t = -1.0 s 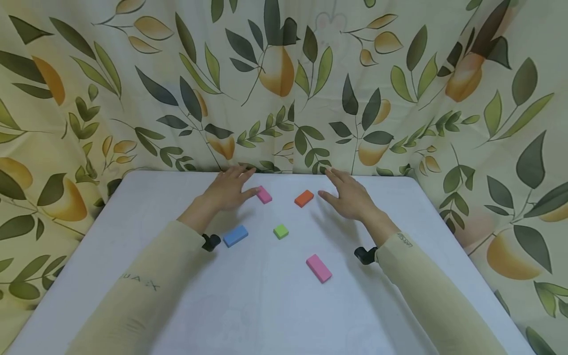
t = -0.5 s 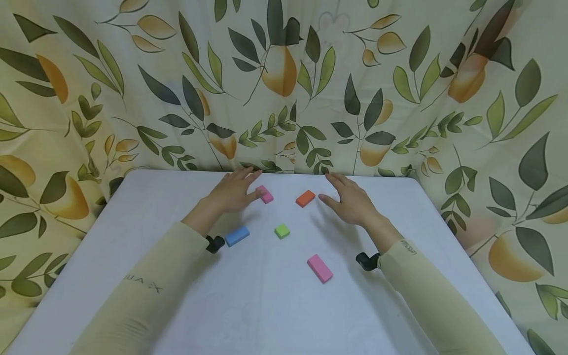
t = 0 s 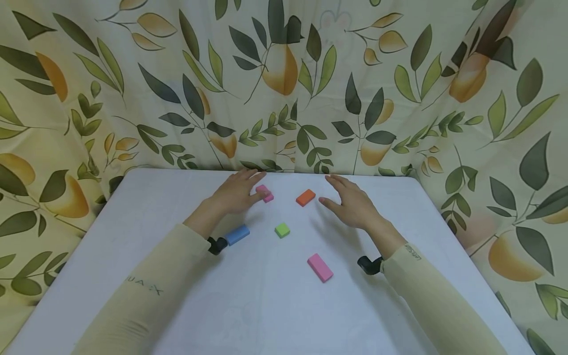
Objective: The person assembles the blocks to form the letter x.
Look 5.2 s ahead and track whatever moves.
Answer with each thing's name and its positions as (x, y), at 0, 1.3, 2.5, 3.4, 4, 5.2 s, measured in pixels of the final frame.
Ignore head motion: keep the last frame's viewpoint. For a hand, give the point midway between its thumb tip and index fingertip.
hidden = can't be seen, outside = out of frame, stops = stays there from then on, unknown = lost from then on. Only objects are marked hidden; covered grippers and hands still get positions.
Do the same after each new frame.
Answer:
left hand: (276, 184) (283, 189) (288, 196) (290, 202) (291, 207) (293, 219)

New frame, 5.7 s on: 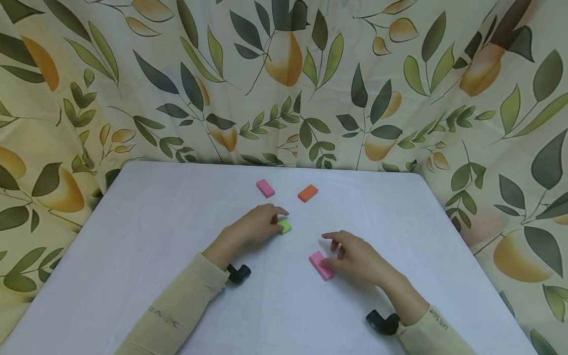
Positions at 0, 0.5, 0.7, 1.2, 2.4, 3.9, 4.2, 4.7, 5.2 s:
pink rectangular block: (321, 265) (321, 265) (321, 265) (321, 265) (320, 262) (317, 259) stops

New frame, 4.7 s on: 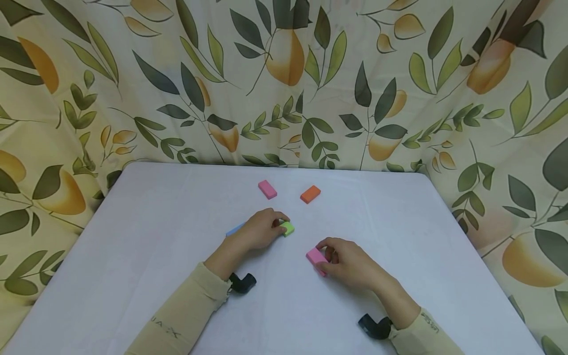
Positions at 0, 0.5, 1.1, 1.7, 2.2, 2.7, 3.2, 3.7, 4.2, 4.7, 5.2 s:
pink rectangular block: (318, 260) (317, 259) (315, 258) (314, 257) (313, 256) (313, 255) (312, 254) stops
right hand: (327, 258) (326, 258) (325, 257) (323, 254) (322, 253) (322, 252) (321, 251) stops

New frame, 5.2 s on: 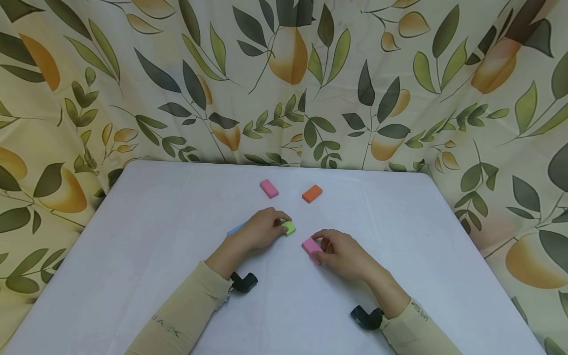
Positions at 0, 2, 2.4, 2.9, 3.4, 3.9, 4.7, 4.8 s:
pink rectangular block: (313, 250) (310, 249) (309, 249) (308, 248) (306, 247) stops
right hand: (322, 247) (319, 246) (318, 245) (317, 244) (315, 244) stops

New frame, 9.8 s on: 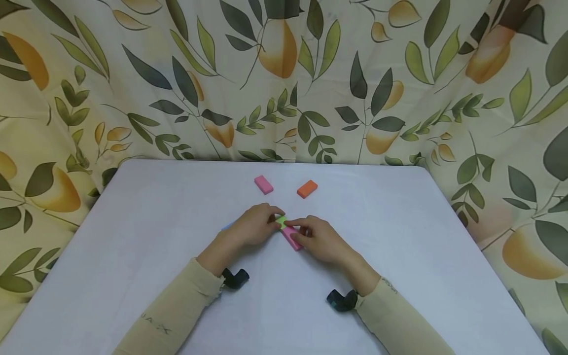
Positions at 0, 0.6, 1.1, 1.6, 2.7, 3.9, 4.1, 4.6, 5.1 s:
blue rectangular block: (228, 227) (228, 227) (228, 227) (228, 227) (236, 227) (239, 230) (241, 230) (243, 231) (247, 231)
left hand: (293, 219) (284, 218) (274, 220) (262, 222) (252, 227) (254, 230) (256, 230) (258, 231) (261, 232)

